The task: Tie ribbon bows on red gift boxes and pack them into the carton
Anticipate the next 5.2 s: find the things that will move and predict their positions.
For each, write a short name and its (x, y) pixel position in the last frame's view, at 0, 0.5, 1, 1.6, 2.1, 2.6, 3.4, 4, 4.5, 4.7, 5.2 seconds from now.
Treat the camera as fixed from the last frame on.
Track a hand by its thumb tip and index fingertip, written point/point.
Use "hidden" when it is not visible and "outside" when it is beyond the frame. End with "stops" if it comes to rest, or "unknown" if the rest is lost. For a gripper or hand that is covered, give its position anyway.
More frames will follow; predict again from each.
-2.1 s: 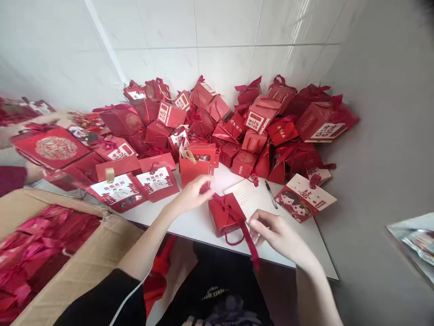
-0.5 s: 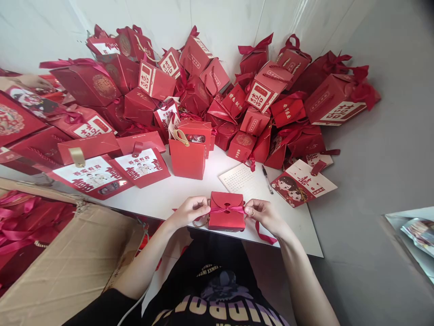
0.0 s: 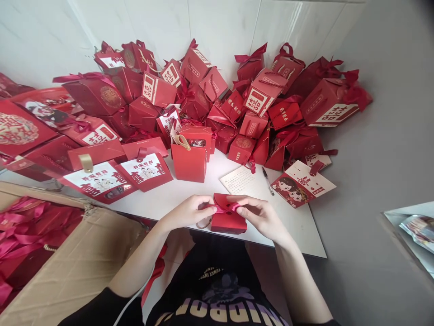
left hand: (218, 208)/(212, 216) (219, 208)/(219, 208) (225, 206)/(228, 216) (227, 199)/(227, 201) (225, 199)/(229, 204) (227, 207)/(229, 205) (227, 200)/(227, 204) (225, 201)/(225, 205) (226, 203)/(226, 206) (227, 203)/(226, 207) (218, 203)/(217, 210)
right hand: (236, 208)/(231, 209) (230, 205)/(228, 198) (229, 203)/(226, 204) (231, 207)/(235, 205) (231, 207)/(234, 208) (233, 205)/(234, 207) (237, 209)/(236, 210) (235, 210)/(230, 210) (236, 212)/(229, 212) (238, 210)/(231, 212) (253, 213)/(240, 215)

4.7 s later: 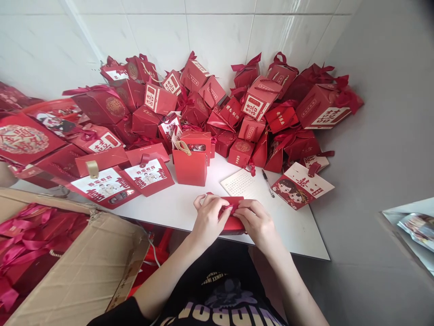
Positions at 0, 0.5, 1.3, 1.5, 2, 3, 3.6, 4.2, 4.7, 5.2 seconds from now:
left hand: (227, 206)/(227, 210) (219, 206)/(218, 213) (219, 216)/(216, 223) (219, 213)/(214, 221) (218, 213)/(214, 214) (230, 213)/(231, 215) (230, 212)/(238, 204) (230, 212)/(235, 195) (219, 204)/(212, 216) (220, 206)/(216, 217)
right hand: (238, 213)/(232, 215) (253, 215)/(241, 217) (236, 214)/(245, 226) (241, 214)/(250, 225) (253, 194)/(257, 202) (259, 205)/(257, 224) (239, 190)/(240, 186) (251, 208)/(256, 228) (243, 216)/(252, 233) (252, 214)/(257, 227)

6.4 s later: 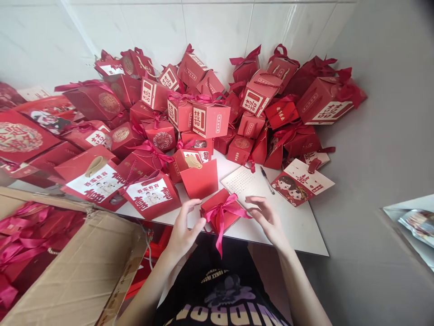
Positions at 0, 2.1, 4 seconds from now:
red gift box with ribbon and round gold emblem: (220, 212) outside hidden
left hand: (202, 215)/(200, 202) outside (106, 225)/(111, 223)

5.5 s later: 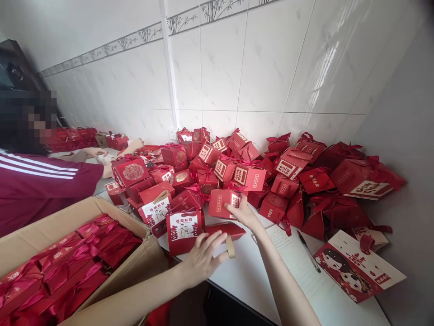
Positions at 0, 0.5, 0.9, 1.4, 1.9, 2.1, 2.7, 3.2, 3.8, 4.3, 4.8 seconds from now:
red gift box with ribbon and gold characters: (224, 204) (270, 246) (252, 260) (247, 255) (241, 260) (241, 260) (235, 256) (246, 256) (243, 261) (245, 273) (248, 276)
plain red gift bag with gold handle: (226, 234) (222, 214) stops
left hand: (218, 255)/(227, 254) (217, 212)/(221, 206) (232, 250)/(230, 241) (231, 248)/(224, 240) (223, 235)/(225, 238) (226, 230)/(226, 244) (211, 235)/(212, 239) (195, 204)/(186, 217) (238, 241)/(245, 235) (238, 257)/(221, 264) (242, 263)/(229, 270)
right hand: (225, 203)/(237, 191) (259, 269)/(298, 258) (250, 305)/(269, 267) (261, 273)/(272, 249) (275, 258)/(267, 276) (281, 254)/(267, 277) (287, 246)/(286, 263) (328, 220)/(324, 233) (251, 265)/(265, 283) (260, 264)/(269, 258) (265, 276)/(271, 286)

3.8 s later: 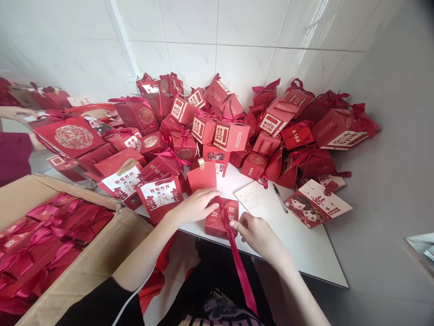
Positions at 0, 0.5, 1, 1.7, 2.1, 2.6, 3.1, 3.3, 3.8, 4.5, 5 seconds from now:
red gift box with ribbon and gold characters: (222, 218) (224, 227) (227, 229) (230, 227) (229, 225) (226, 227) (225, 226) (225, 225) (223, 223) stops
left hand: (217, 202)/(225, 195) (218, 216)/(201, 224) (222, 221)/(210, 228) (220, 218)/(208, 225) (219, 218)/(212, 225) (223, 213)/(225, 222) (225, 204)/(221, 205) (223, 206)/(221, 211) (221, 211)/(224, 213) (222, 208)/(225, 210) (223, 206)/(228, 215)
right hand: (230, 220)/(242, 231) (238, 217)/(246, 211) (242, 227)/(247, 232) (250, 229)/(252, 236) (232, 215)/(231, 217) (228, 214)/(228, 209) (224, 214)/(231, 215) (225, 212)/(233, 214) (226, 211)/(229, 211) (229, 209)/(228, 209) (230, 206)/(228, 208)

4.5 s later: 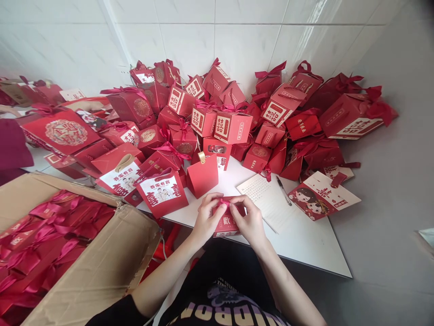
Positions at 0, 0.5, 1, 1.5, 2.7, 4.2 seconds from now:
red gift box with ribbon and gold characters: (227, 217) (228, 216) (229, 217) (225, 216) (222, 209) (223, 209)
left hand: (225, 203)/(228, 205) (225, 201)/(230, 210) (226, 199)/(228, 212) (222, 192)/(218, 211) (219, 191)/(225, 200) (218, 191)/(225, 191)

